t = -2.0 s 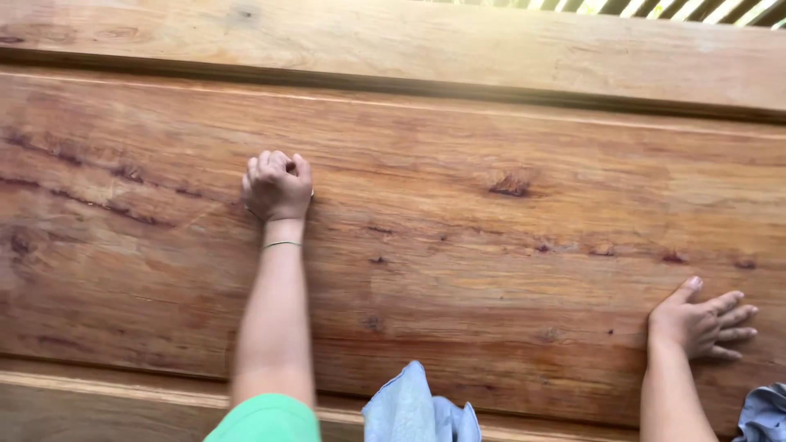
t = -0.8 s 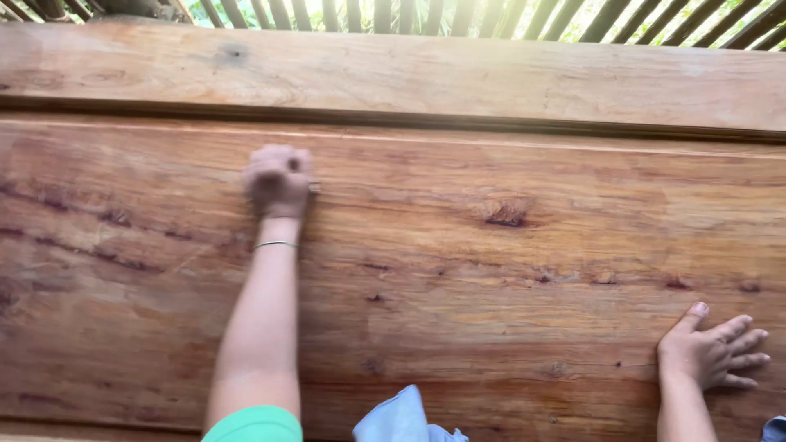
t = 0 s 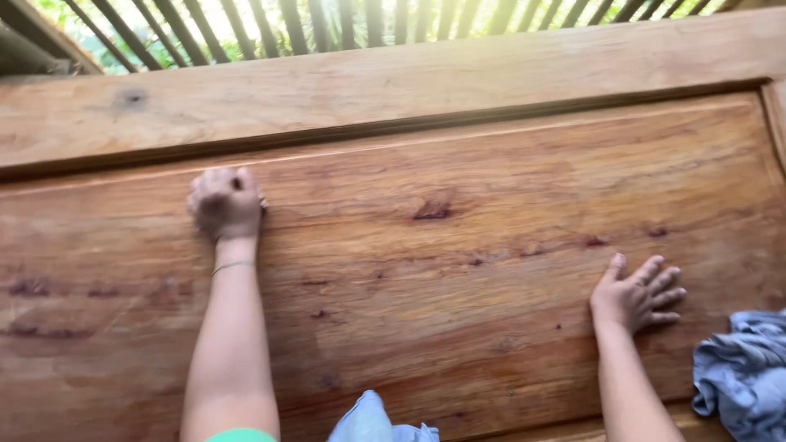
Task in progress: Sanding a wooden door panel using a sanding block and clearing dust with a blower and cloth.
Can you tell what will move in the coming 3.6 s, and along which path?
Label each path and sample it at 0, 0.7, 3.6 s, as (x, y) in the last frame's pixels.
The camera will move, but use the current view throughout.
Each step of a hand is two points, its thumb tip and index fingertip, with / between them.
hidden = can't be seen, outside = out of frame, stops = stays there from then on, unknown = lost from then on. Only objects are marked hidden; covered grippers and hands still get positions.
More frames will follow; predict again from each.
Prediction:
sanding block wrapped in sandpaper: (246, 193) (512, 223) (504, 294)
left hand: (241, 167)/(247, 186) (361, 220)/(345, 208) (322, 269)/(288, 251)
right hand: (619, 255)/(663, 258) (559, 249)/(619, 220) (521, 299)/(499, 286)

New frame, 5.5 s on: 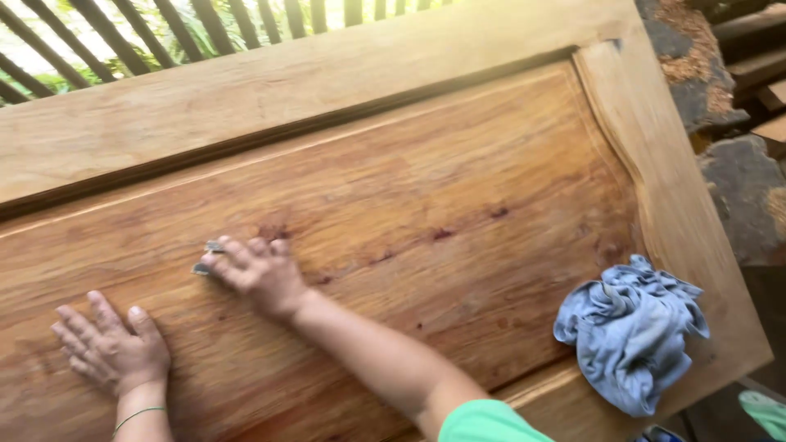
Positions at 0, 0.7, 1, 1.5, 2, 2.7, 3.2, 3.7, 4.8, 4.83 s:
sanding block wrapped in sandpaper: (215, 260) (184, 389) (406, 340) outside outside outside outside outside hidden hidden
left hand: (134, 308)/(87, 293) (117, 299)/(64, 283) (83, 418)/(27, 395) outside unknown
right hand: (230, 259)/(216, 240) (236, 372)/(208, 354) (400, 350)/(418, 342) outside outside outside/(396, 432) outside outside outside outside

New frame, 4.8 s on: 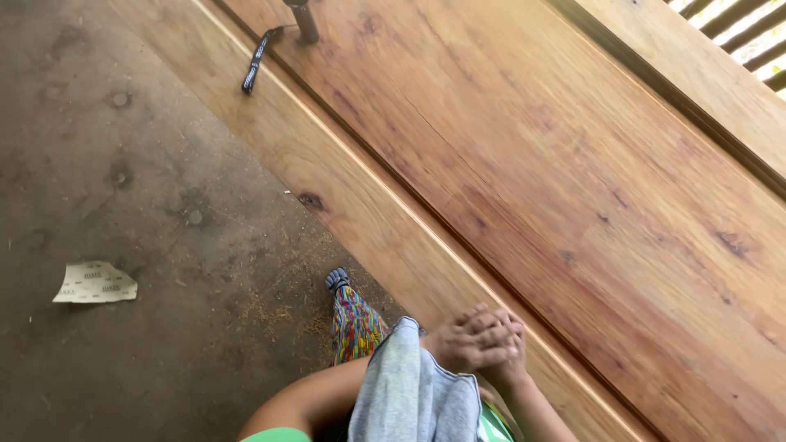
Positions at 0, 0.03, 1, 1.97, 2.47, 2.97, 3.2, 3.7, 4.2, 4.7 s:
left hand: (501, 363)/(512, 347) (511, 382)/(522, 353) (276, 108)/(283, 92) (468, 321)/(469, 305) (368, 187)/(367, 174) (317, 131)/(319, 120) (396, 247)/(396, 242) (400, 288)/(403, 277) (261, 112)/(267, 105) (405, 241)/(397, 221)
right hand: (458, 335)/(467, 315) (463, 342)/(472, 322) (307, 108)/(295, 102) (463, 323)/(463, 311) (348, 205)/(359, 192) (320, 153)/(325, 147) (377, 250)/(383, 239) (381, 280)/(381, 273) (283, 138)/(286, 134) (377, 245)/(383, 236)

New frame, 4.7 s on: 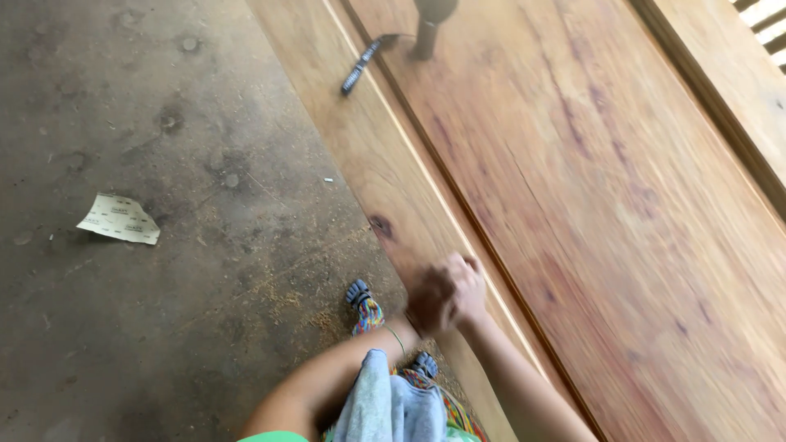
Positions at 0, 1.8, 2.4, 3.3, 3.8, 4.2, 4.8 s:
sanding block wrapped in sandpaper: hidden hidden hidden outside (448, 246) (507, 211) (617, 323)
left hand: (468, 296)/(466, 274) outside (414, 199)/(409, 186) (450, 224)/(450, 186) (345, 103)/(323, 81) (336, 106)/(315, 86) (458, 98)/(425, 81)
right hand: (431, 285)/(440, 276) (519, 419)/(528, 403) (389, 190)/(395, 190) outside (442, 230)/(449, 242) (497, 198)/(505, 206) (613, 305)/(617, 310)

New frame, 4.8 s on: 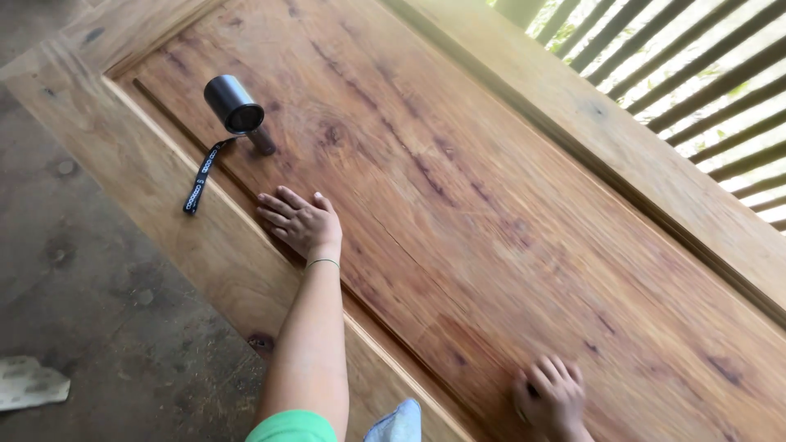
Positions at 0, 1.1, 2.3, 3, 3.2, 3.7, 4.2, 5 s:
sanding block wrapped in sandpaper: (531, 392) hidden (511, 247) (488, 234) (490, 267) (410, 111) (583, 300) (535, 191)
right hand: (522, 371)/(527, 376) (485, 353)/(502, 366) (499, 224)/(510, 233) (474, 214)/(488, 225) (480, 248)/(491, 255) (399, 85)/(416, 100) (580, 280)/(593, 297) (524, 172)/(540, 183)

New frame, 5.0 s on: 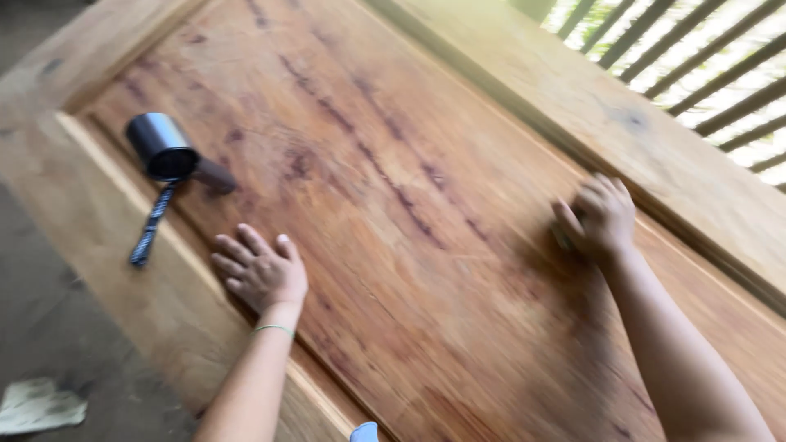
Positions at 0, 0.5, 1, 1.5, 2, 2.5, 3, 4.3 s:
sanding block wrapped in sandpaper: (570, 227) (559, 190) (684, 304) (530, 161) outside (509, 221) outside outside
right hand: (554, 201)/(577, 215) (541, 165)/(558, 167) (686, 267)/(702, 292) (530, 128)/(543, 158) outside (519, 205)/(516, 213) outside (380, 420)/(381, 424)

